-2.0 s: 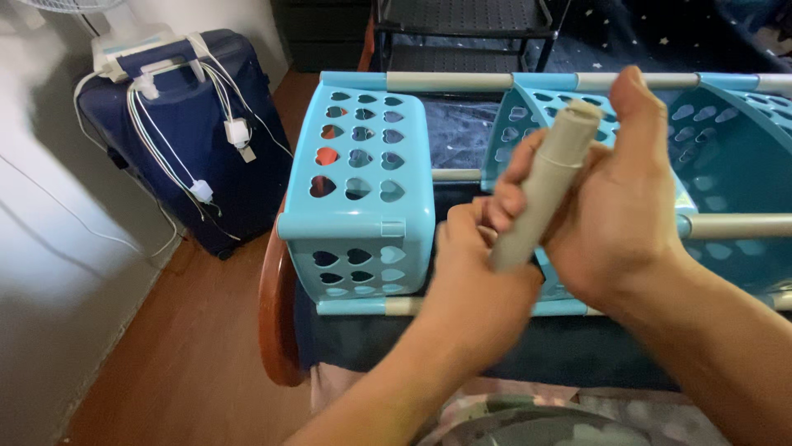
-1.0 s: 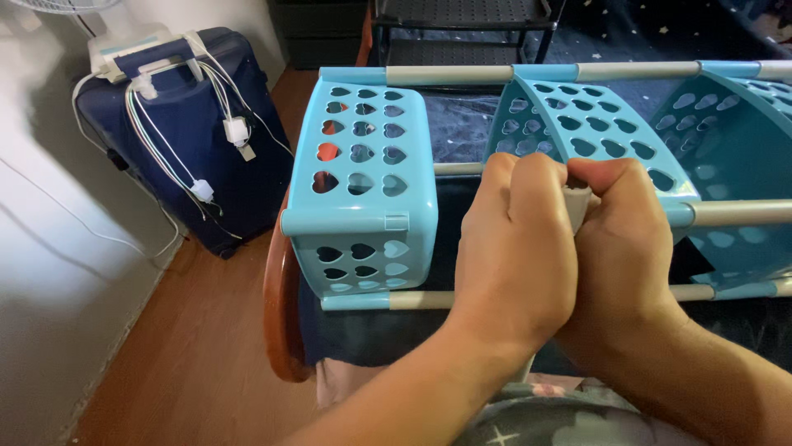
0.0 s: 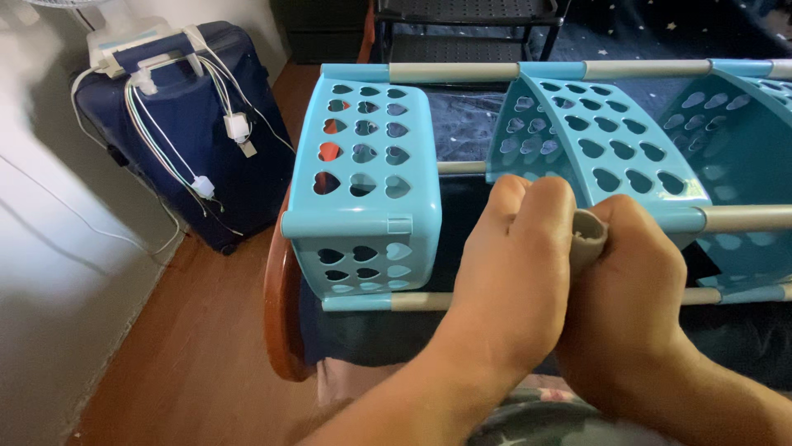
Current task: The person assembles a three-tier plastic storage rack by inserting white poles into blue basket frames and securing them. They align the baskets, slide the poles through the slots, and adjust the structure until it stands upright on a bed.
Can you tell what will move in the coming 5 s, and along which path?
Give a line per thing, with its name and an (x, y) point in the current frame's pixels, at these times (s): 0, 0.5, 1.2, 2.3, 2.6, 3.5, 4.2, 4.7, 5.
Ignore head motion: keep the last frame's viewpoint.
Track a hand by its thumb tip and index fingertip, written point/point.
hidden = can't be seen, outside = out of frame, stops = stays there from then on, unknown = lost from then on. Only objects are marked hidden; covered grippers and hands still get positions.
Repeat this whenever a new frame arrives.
white plastic pole: (574, 266) (548, 281) (590, 270) (559, 271) (526, 281) (484, 245) (491, 235) stops
left hand: (548, 194)/(558, 220) (533, 167)/(565, 218) (555, 213)/(572, 231) (542, 221)/(547, 219) (515, 325)/(503, 306) (490, 269)/(485, 239) (506, 258)/(501, 229) (513, 255)/(504, 234) (511, 256)/(507, 231)
right hand: (537, 251)/(569, 248) (593, 175)/(517, 223) (536, 261)/(579, 253) (578, 220)/(564, 242) (565, 215)/(547, 224) (611, 251)/(602, 218) (606, 248)/(604, 216) stops

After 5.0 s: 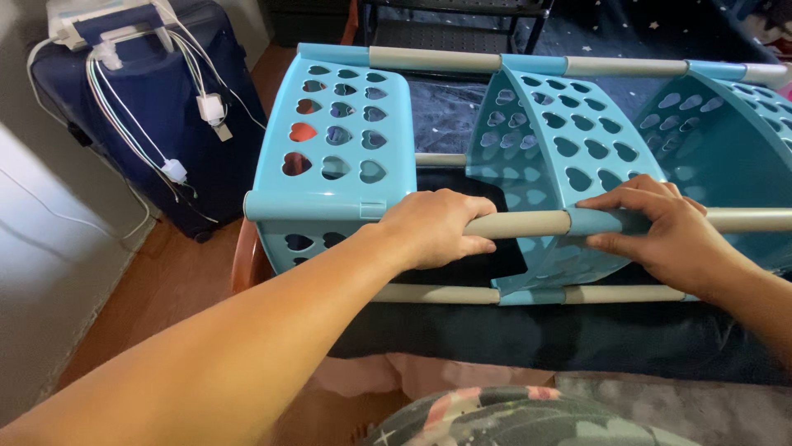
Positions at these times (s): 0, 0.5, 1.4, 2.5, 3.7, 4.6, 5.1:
blue three-tier basket rack: (563, 171) (563, 171) (532, 174) (527, 169) (522, 172) (516, 167) (524, 168)
left hand: (492, 250)/(490, 225) (494, 246)/(498, 187) (376, 269)/(375, 210) (323, 198)/(287, 149) (316, 199)/(277, 130) (313, 194)/(273, 132) (334, 205)/(273, 136)
right hand: (584, 248)/(587, 217) (588, 248)/(588, 213) (410, 258)/(402, 218) (414, 245)/(407, 205) (411, 246)/(408, 208) (427, 242)/(435, 215) (437, 243)/(451, 232)

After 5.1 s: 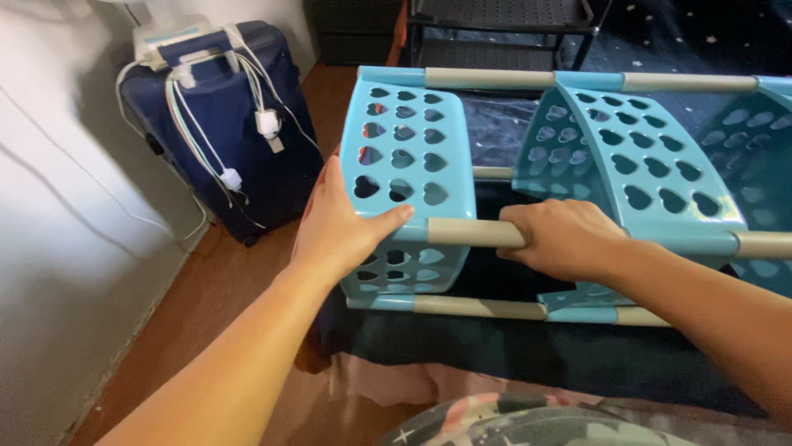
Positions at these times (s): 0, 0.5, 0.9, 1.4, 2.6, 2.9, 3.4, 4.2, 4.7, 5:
white plastic pole: (527, 235) (529, 233) (518, 231) (515, 230) (523, 244) (519, 223) (519, 251) (523, 245) (519, 246) (515, 243)
blue three-tier basket rack: (604, 183) (606, 179) (607, 179) (606, 179) (605, 175) (613, 173) (625, 193) (623, 187) (612, 184) (610, 185)
left hand: (410, 214)/(354, 148) (422, 230)/(358, 148) (416, 229)/(353, 151) (415, 232)/(345, 155) (417, 241)/(355, 162) (477, 250)/(497, 191) (494, 245)/(497, 231) (501, 242)/(505, 198) (382, 194)/(323, 179) (389, 192)/(330, 179)
right hand: (503, 255)/(517, 245) (508, 270)/(514, 263) (511, 253)/(513, 221) (499, 262)/(513, 253) (479, 276)/(488, 270) (516, 247)/(512, 217) (524, 266)/(530, 257) (519, 273)/(511, 221) (517, 259)/(525, 237) (509, 253)/(524, 246)

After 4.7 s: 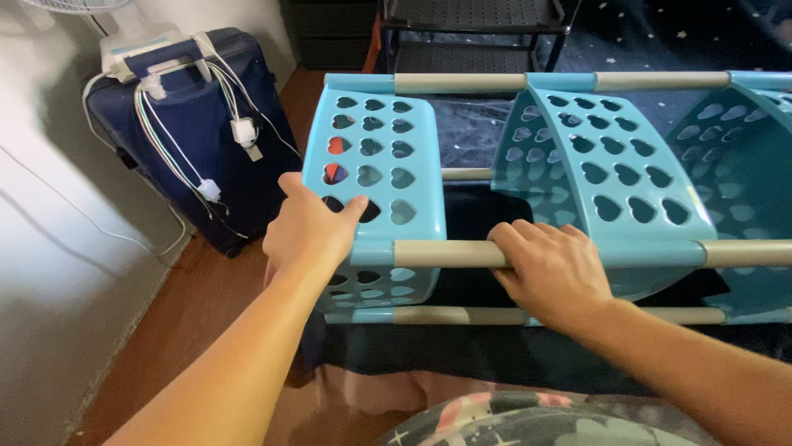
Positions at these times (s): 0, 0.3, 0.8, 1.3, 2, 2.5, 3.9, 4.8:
right hand: (494, 267)/(500, 245) (486, 261)/(501, 253) (480, 273)/(488, 254) (457, 264)/(484, 251) (463, 270)/(474, 233) (478, 267)/(512, 252) (505, 255)/(519, 253) (462, 266)/(486, 239)

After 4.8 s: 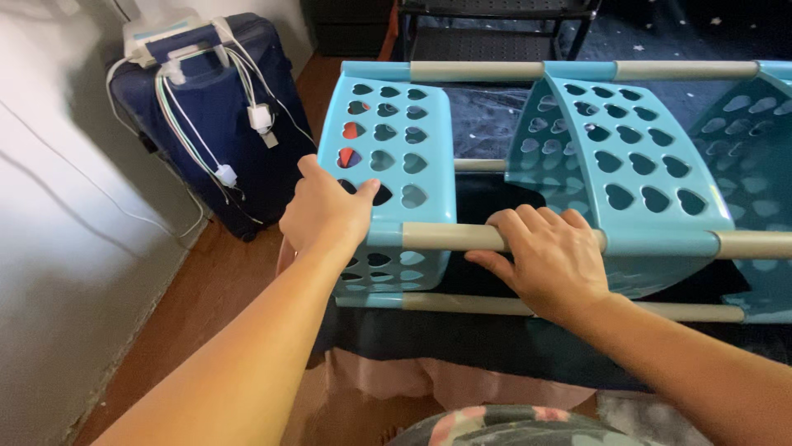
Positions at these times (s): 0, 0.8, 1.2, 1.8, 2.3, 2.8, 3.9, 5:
white plastic pole: (502, 238) (501, 239) (508, 234) (519, 243) (524, 243) (525, 246) (521, 249) (502, 242)
blue three-tier basket rack: (594, 180) (589, 180) (594, 175) (605, 183) (609, 185) (609, 184) (609, 187) (591, 182)
left hand: (375, 186)/(314, 172) (374, 187)/(316, 174) (374, 181)/(310, 165) (435, 191)/(403, 142) (525, 251)/(520, 230) (531, 247)/(518, 238) (519, 271)/(536, 207) (424, 229)/(351, 162)
right hand: (470, 255)/(495, 228) (455, 236)/(503, 260) (488, 259)/(501, 220) (521, 253)/(537, 253) (518, 265)/(525, 238) (526, 252)/(538, 238) (541, 262)/(555, 265) (482, 258)/(507, 236)

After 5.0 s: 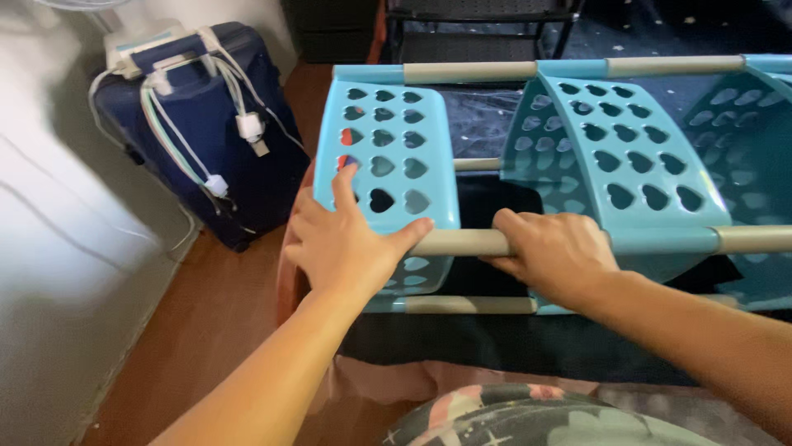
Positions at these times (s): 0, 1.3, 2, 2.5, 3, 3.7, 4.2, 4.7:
white plastic pole: (505, 243) (510, 239) (514, 229) (487, 224) (549, 231) (491, 241) (495, 244) (545, 222)
blue three-tier basket rack: (592, 180) (591, 177) (597, 174) (617, 174) (659, 175) (648, 182) (657, 181) (619, 167)
left hand: (426, 232)/(350, 168) (428, 246)/(353, 160) (501, 242)/(484, 169) (659, 248)/(682, 149) (677, 261)/(636, 140) (592, 283)/(548, 261) (586, 279)/(551, 257) outside
right hand: (485, 259)/(509, 237) (506, 263)/(523, 234) (602, 254)/(599, 207) (739, 271)/(744, 221) (729, 252)/(749, 234) (747, 269)/(760, 242) (751, 271)/(775, 255) outside

